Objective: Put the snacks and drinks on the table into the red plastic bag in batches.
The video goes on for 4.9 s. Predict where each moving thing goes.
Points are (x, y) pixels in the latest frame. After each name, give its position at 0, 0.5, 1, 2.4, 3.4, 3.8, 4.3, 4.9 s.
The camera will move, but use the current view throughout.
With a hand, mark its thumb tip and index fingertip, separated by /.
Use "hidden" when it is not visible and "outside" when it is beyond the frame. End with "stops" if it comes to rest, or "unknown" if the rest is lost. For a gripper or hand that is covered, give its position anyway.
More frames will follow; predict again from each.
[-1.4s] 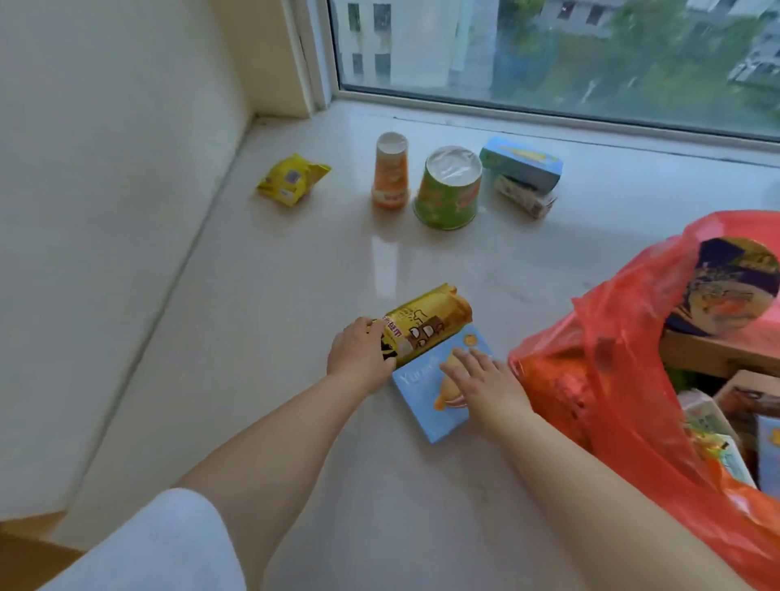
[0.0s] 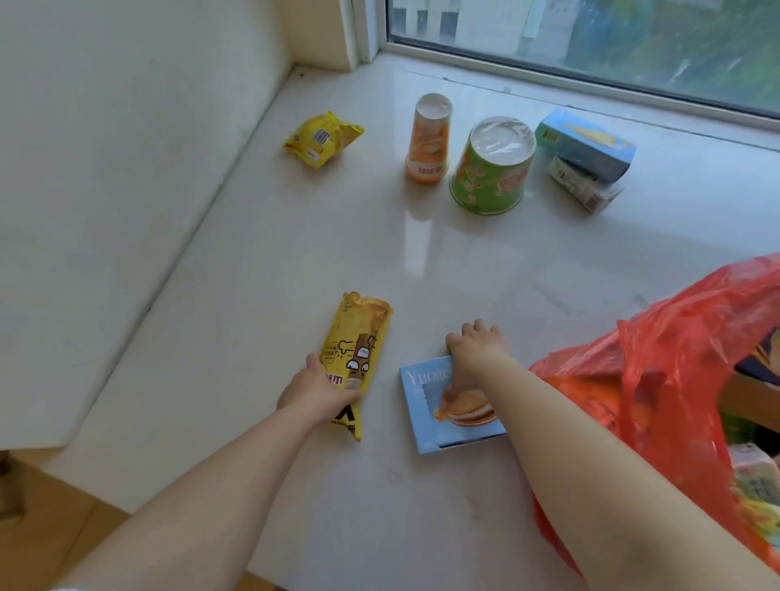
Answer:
long yellow snack packet: (353, 359) (249, 269) (241, 200) (284, 248) outside outside (694, 421) (699, 469)
light blue biscuit box: (453, 402) (398, 289) (321, 126) (375, 296) outside outside outside outside
small yellow snack bag: (322, 138) (322, 138) hidden (449, 266) outside outside outside outside
left hand: (356, 387)/(321, 369) (264, 297)/(228, 293) (250, 214)/(229, 208) (275, 282)/(252, 264) outside outside (766, 518)/(733, 410) outside
right hand: (433, 408)/(452, 347) (395, 267)/(408, 287) (319, 111)/(327, 136) (362, 282)/(382, 294) outside outside outside outside

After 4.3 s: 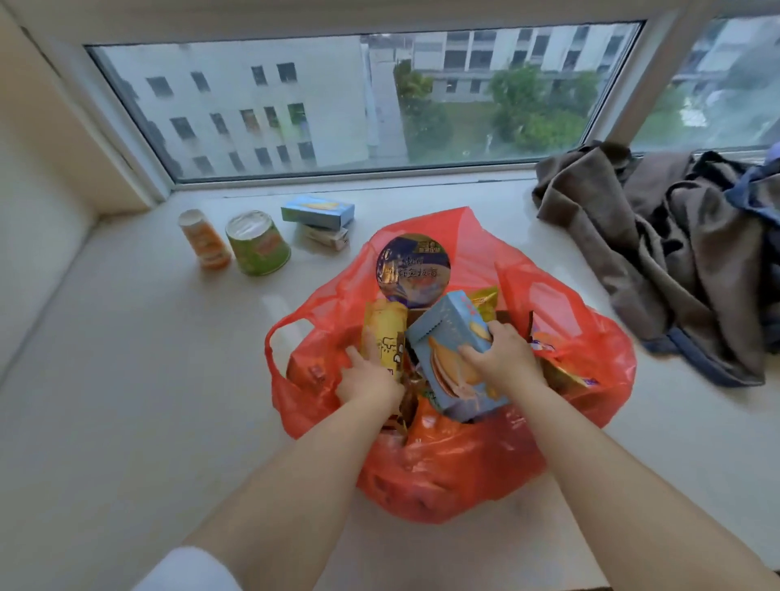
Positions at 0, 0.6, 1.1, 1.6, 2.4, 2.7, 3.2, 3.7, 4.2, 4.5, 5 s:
long yellow snack packet: (385, 347) (389, 373) (380, 377) stops
light blue biscuit box: (457, 356) (458, 357) (474, 354) stops
small yellow snack bag: (483, 305) (469, 297) (493, 306) stops
orange drink cup: (205, 239) (205, 239) (205, 239) (205, 239) (209, 243) (211, 244) (212, 242) (189, 243) (255, 237) (363, 281) (388, 335)
green noodle cup: (257, 242) (257, 242) (257, 242) (257, 242) (257, 242) (253, 243) (243, 255) (235, 274) (333, 291) (435, 329) (454, 391)
left hand: (402, 378)/(362, 325) (399, 347)/(381, 309) (215, 307)/(214, 272) (130, 290)/(133, 258) (212, 218)/(198, 187) (222, 223)/(217, 209) (205, 241)/(204, 225) (174, 248)/(167, 223) (239, 252)/(217, 231) (353, 300)/(326, 273) (388, 363)/(369, 331)
right hand: (461, 345)/(478, 336) (451, 344)/(469, 303) (278, 306)/(286, 272) (183, 290)/(193, 268) (231, 240)/(240, 202) (242, 249)/(251, 206) (217, 253)/(246, 220) (205, 264)/(252, 231) (301, 294)/(379, 260) (405, 338)/(484, 300) (432, 446)/(446, 365)

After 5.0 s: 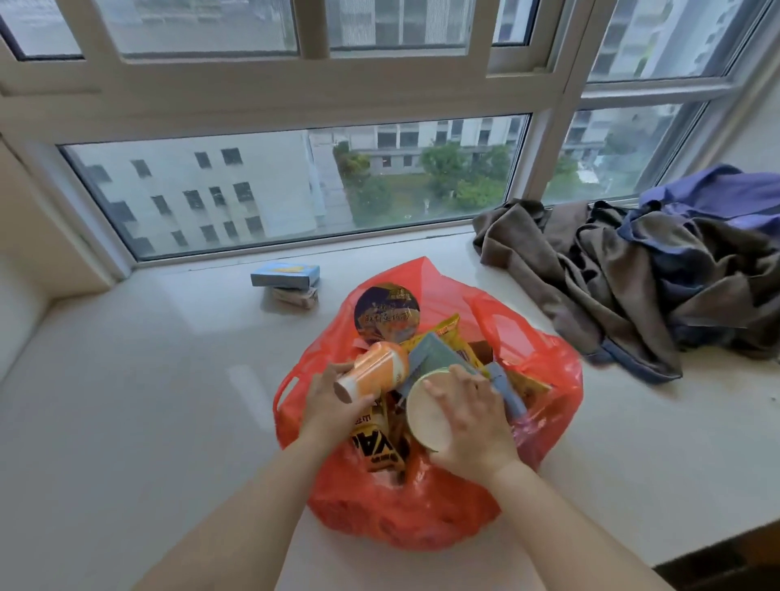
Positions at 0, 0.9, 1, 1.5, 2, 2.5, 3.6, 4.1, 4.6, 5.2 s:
red plastic bag: (427, 408) (427, 408) (427, 408) (446, 415) (438, 358) stops
orange drink cup: (372, 373) (391, 392) (389, 393) (366, 398) stops
green noodle cup: (439, 412) (429, 430) stops
light blue biscuit box: (285, 275) (285, 275) (285, 275) (285, 275) (285, 275) (285, 275) (285, 274) (283, 274) (255, 276) (262, 291)
small white drink carton: (295, 296) (295, 296) (295, 296) (295, 296) (295, 296) (295, 296) (304, 297) (299, 296) (295, 293) (308, 285)
left hand: (377, 396)/(356, 369) (391, 416)/(375, 375) (381, 430)/(356, 369) (303, 434)/(284, 406) (282, 351)/(255, 320) (254, 315)/(248, 294) (309, 286)/(289, 269) (295, 282)/(287, 264) (257, 271)/(260, 260) (245, 285)/(237, 286)
right hand: (427, 466)/(429, 388) (406, 442)/(417, 382) (403, 442)/(417, 373) (373, 431)/(360, 393) (314, 339)/(315, 316) (299, 309)/(304, 292) (295, 304)/(315, 291) (296, 306)/(317, 292) (297, 303)/(315, 296) (310, 291)/(326, 292)

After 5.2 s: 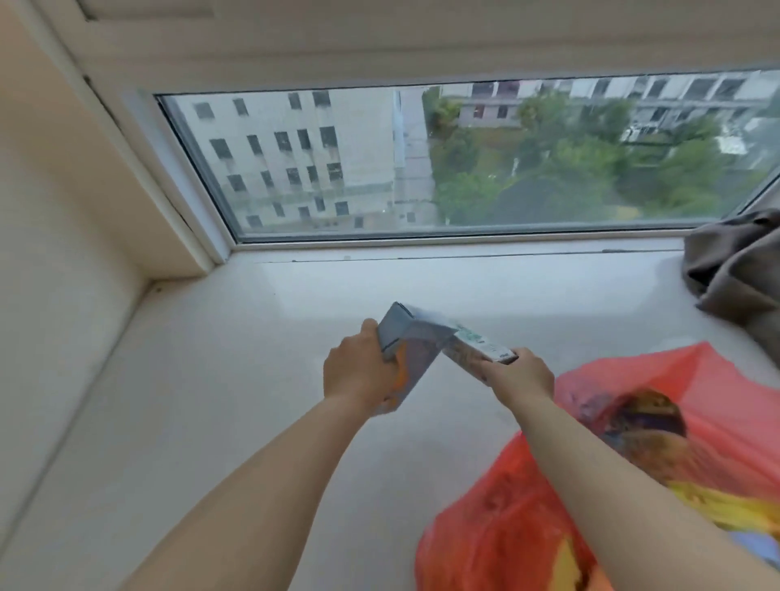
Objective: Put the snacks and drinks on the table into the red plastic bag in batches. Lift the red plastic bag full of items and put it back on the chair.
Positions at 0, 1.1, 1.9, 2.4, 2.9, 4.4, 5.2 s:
red plastic bag: (609, 481) (609, 481) (609, 481) (609, 481) (609, 481) (644, 576) (653, 528)
light blue biscuit box: (408, 351) outside outside outside outside stops
small white drink carton: (478, 351) outside outside outside outside outside outside
left hand: (388, 344)/(376, 344) outside/(759, 584) outside/(698, 564) outside/(704, 550) outside/(759, 465) outside unknown
right hand: (477, 358)/(495, 358) outside outside outside outside outside outside

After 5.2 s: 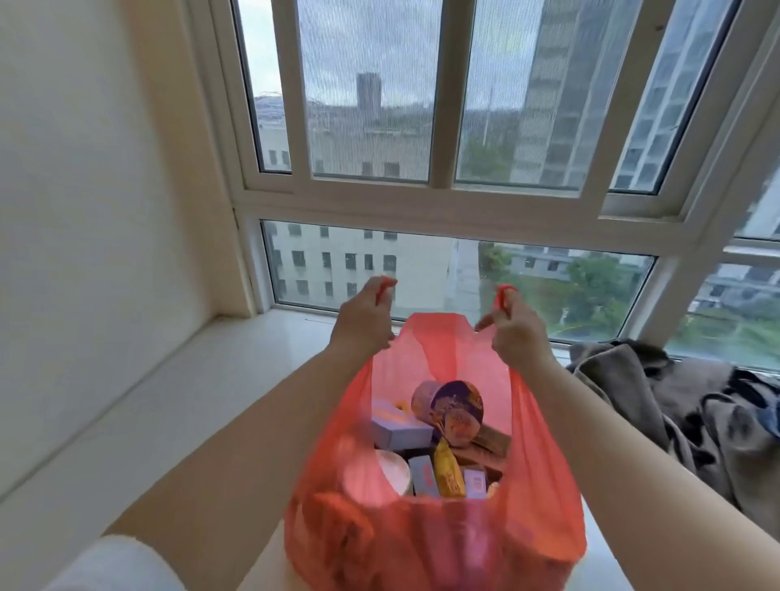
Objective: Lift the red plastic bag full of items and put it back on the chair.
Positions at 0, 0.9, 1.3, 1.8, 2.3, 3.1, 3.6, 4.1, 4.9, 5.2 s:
red plastic bag: (436, 469) (451, 563) outside hidden hidden hidden hidden outside outside outside
left hand: (385, 285)/(399, 283) (398, 326)/(397, 326) (211, 326)/(262, 362) unknown
right hand: (499, 303)/(490, 289) (482, 294)/(451, 319) (387, 273)/(368, 323) outside unknown

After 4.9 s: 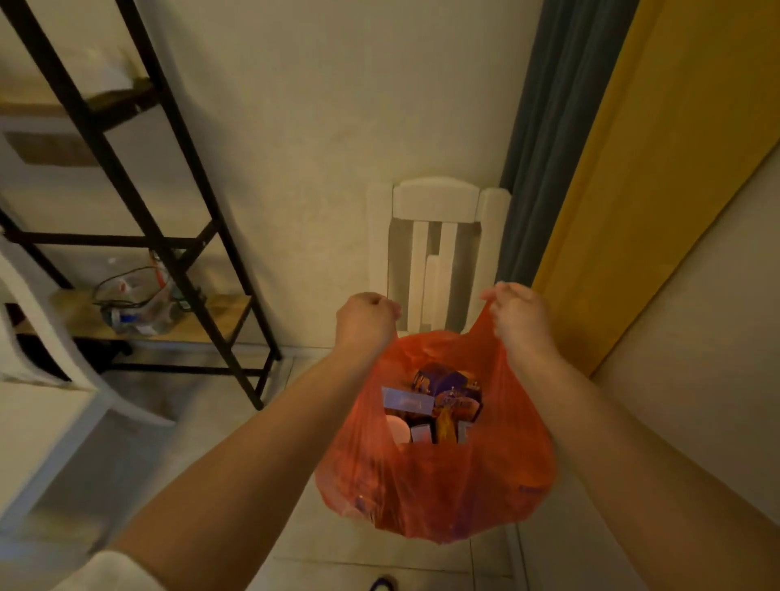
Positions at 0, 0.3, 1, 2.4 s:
red plastic bag: (436, 439) (433, 354) (453, 282) (434, 310)
left hand: (380, 300)/(401, 303) (398, 233)/(418, 238) (420, 208)/(427, 216) (415, 248)/(402, 230)
right hand: (498, 277)/(475, 290) (501, 221)/(481, 230) (488, 204)/(476, 210) (472, 264)/(485, 256)

